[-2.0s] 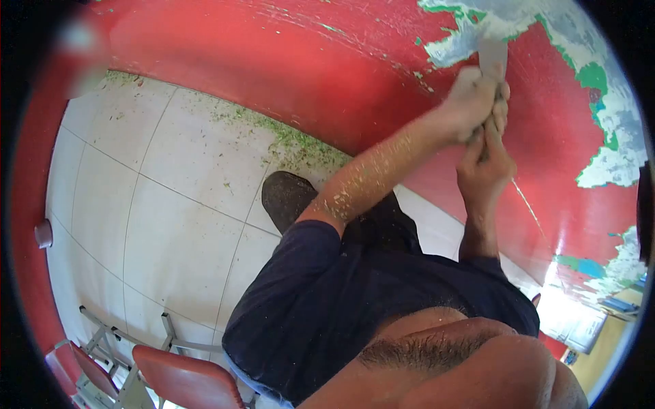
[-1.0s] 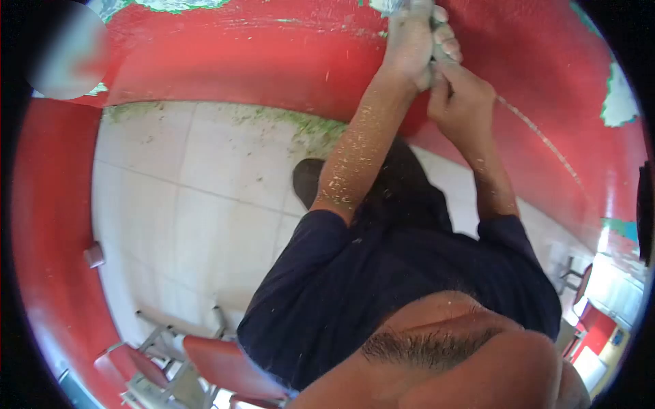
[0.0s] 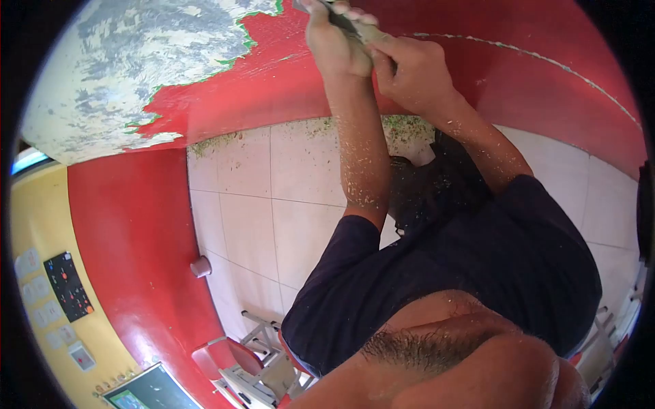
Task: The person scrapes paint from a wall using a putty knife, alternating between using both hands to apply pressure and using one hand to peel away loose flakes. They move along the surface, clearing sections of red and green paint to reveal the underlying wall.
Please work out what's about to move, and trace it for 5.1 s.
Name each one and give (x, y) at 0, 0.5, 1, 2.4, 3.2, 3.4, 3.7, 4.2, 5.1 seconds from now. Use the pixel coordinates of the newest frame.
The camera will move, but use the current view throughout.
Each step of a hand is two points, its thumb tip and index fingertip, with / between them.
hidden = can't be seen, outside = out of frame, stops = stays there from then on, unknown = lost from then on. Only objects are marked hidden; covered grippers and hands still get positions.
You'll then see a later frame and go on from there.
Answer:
metal putty knife: (348, 27) (357, 24) (353, 28) (365, 9) (349, 22) (349, 13) (364, 19) (415, 22) (482, 43)
left hand: outside outside outside outside (303, 2)/outside outside (336, 3)/(366, 6) (383, 9)/(389, 4) (303, 13)/(275, 19)
right hand: (377, 53)/(361, 34) (377, 55)/(365, 27) (373, 53)/(360, 30) (388, 34)/(372, 15) (374, 39)/(350, 18) (369, 34)/(345, 14) (388, 38)/(363, 17) (433, 47)/(424, 16) (500, 77)/(494, 46)

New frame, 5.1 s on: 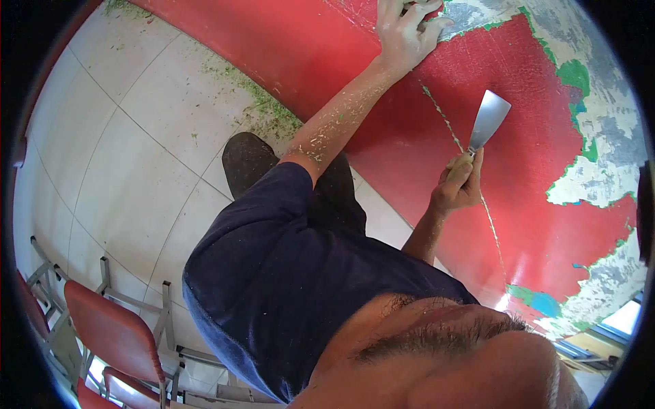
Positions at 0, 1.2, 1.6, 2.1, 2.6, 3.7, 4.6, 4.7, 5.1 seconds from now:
metal putty knife: (477, 140) (459, 49) (459, 53) (468, 56) (461, 41) (452, 47) (434, 76) (430, 61) (426, 76)
left hand: (441, 16)/outside (451, 17)/(470, 42) (454, 21)/(470, 53) (461, 33)/(481, 65) (455, 13)/(475, 49) (442, 26)/(462, 60) (423, 44)/(440, 73) (415, 34)/(435, 63) (413, 48)/(431, 76)
right hand: (471, 164)/(478, 147) (448, 74)/(455, 61) (451, 77)/(457, 58) (463, 86)/(473, 68) (456, 60)/(462, 38) (447, 86)/(451, 66) (425, 102)/(427, 83) (425, 99)/(427, 82) (415, 104)/(417, 90)

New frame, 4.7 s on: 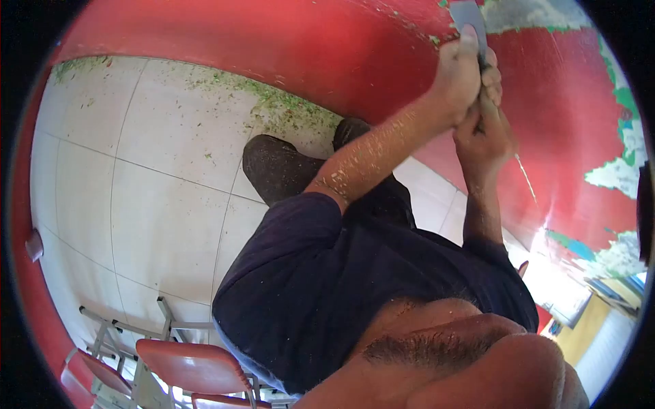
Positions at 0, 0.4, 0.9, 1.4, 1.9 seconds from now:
metal putty knife: (480, 61) (475, 79) (475, 81) (475, 77) (459, 65)
left hand: (457, 24)/(487, 64) (456, 41)/(481, 78) (460, 50)/(486, 82) (449, 38)/(479, 69) (434, 31)/(463, 61)
right hand: (478, 109)/(479, 89) (466, 113)/(468, 97) (473, 118)/(474, 102) (477, 113)/(477, 99) (462, 97)/(461, 79)

